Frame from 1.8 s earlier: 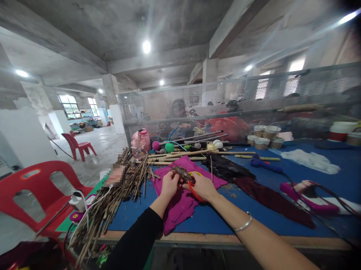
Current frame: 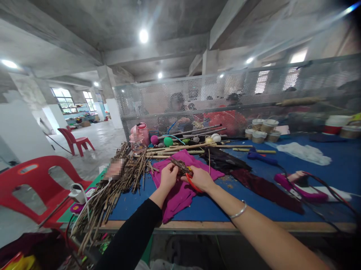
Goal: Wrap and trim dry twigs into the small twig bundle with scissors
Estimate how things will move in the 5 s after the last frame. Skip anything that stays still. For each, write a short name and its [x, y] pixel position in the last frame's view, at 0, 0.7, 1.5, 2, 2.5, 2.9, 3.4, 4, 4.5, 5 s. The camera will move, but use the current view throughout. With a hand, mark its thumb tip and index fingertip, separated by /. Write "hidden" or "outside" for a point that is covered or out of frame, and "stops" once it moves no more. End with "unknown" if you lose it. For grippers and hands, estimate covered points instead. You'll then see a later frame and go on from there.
red and yellow handled scissors: [188, 173] [188, 174] [188, 173] [188, 174] [189, 173] [188, 173] [187, 173] [188, 174] [200, 161] [206, 161]
long thin dry twig: [210, 160] [210, 160] [210, 160] [210, 160] [210, 160] [210, 160] [210, 160] [210, 160] [210, 160] [208, 152]
left hand: [178, 167]/[180, 167] [178, 167]/[180, 166] [179, 166]/[180, 166] [178, 166]/[179, 167] [173, 165]/[174, 169] [177, 164]/[177, 166] [177, 165]/[178, 167] [176, 164]/[177, 169] [168, 161]/[168, 159] [169, 159]/[168, 156]
right hand: [182, 178]/[188, 173] [182, 178]/[185, 171] [182, 178]/[185, 170] [182, 178]/[189, 174] [184, 175]/[189, 171] [182, 178]/[186, 170] [181, 178]/[186, 171] [181, 178]/[189, 175] [199, 161]/[202, 161] [208, 164]/[208, 164]

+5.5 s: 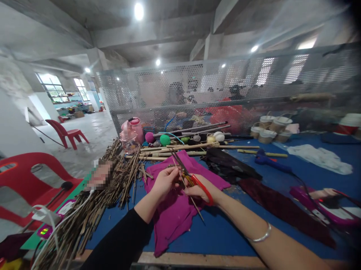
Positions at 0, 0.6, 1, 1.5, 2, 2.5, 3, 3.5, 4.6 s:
long thin dry twig: [193, 201] [191, 212] [192, 212] [192, 215] [193, 213] [191, 215] [189, 216] [185, 212] [183, 208]
left hand: [179, 168]/[182, 172] [185, 176]/[185, 175] [186, 178]/[187, 176] [187, 179]/[187, 179] [184, 177]/[184, 177] [185, 178]/[185, 183] [182, 178]/[184, 180] [182, 176]/[183, 181] [175, 172]/[177, 172]
right hand: [184, 192]/[189, 187] [186, 185]/[191, 182] [185, 187]/[185, 179] [187, 188]/[194, 185] [186, 185]/[193, 184] [186, 189]/[187, 180] [184, 186]/[191, 186] [185, 187]/[188, 179] [188, 185]/[195, 183]

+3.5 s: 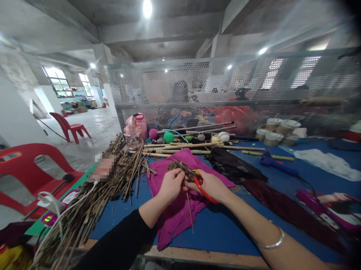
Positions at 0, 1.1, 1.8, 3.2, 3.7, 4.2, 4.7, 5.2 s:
long thin dry twig: [190, 208] [187, 203] [192, 208] [188, 204] [193, 206] [195, 204] [191, 205] [192, 200]
left hand: [187, 172]/[188, 177] [179, 168]/[181, 168] [188, 171]/[189, 176] [188, 171]/[189, 176] [187, 171]/[186, 177] [187, 172]/[188, 177] [187, 173]/[189, 180] [179, 166]/[180, 171]
right hand: [189, 184]/[192, 176] [193, 182]/[199, 181] [189, 185]/[194, 179] [187, 184]/[192, 179] [186, 183]/[194, 184] [187, 185]/[190, 177] [187, 185]/[196, 184] [187, 182]/[193, 181]

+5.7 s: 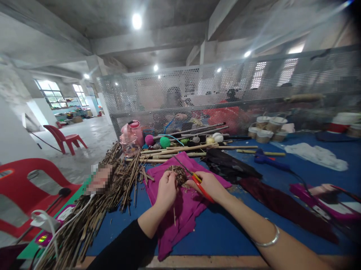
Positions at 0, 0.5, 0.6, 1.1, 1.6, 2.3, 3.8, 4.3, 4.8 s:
long thin dry twig: [174, 208] [191, 205] [193, 206] [193, 205] [192, 203] [194, 208] [196, 210] [193, 211] [192, 210]
left hand: [176, 171]/[176, 176] [182, 174]/[182, 177] [183, 174]/[182, 177] [183, 174]/[182, 176] [182, 174]/[182, 177] [185, 176]/[186, 182] [185, 177]/[186, 183] stops
right hand: [188, 182]/[193, 183] [186, 186]/[188, 177] [187, 185]/[188, 176] [188, 187]/[190, 177] [187, 192]/[190, 178] [186, 192]/[189, 179] [187, 191]/[190, 182] [189, 193]/[195, 187] [188, 192]/[191, 184]

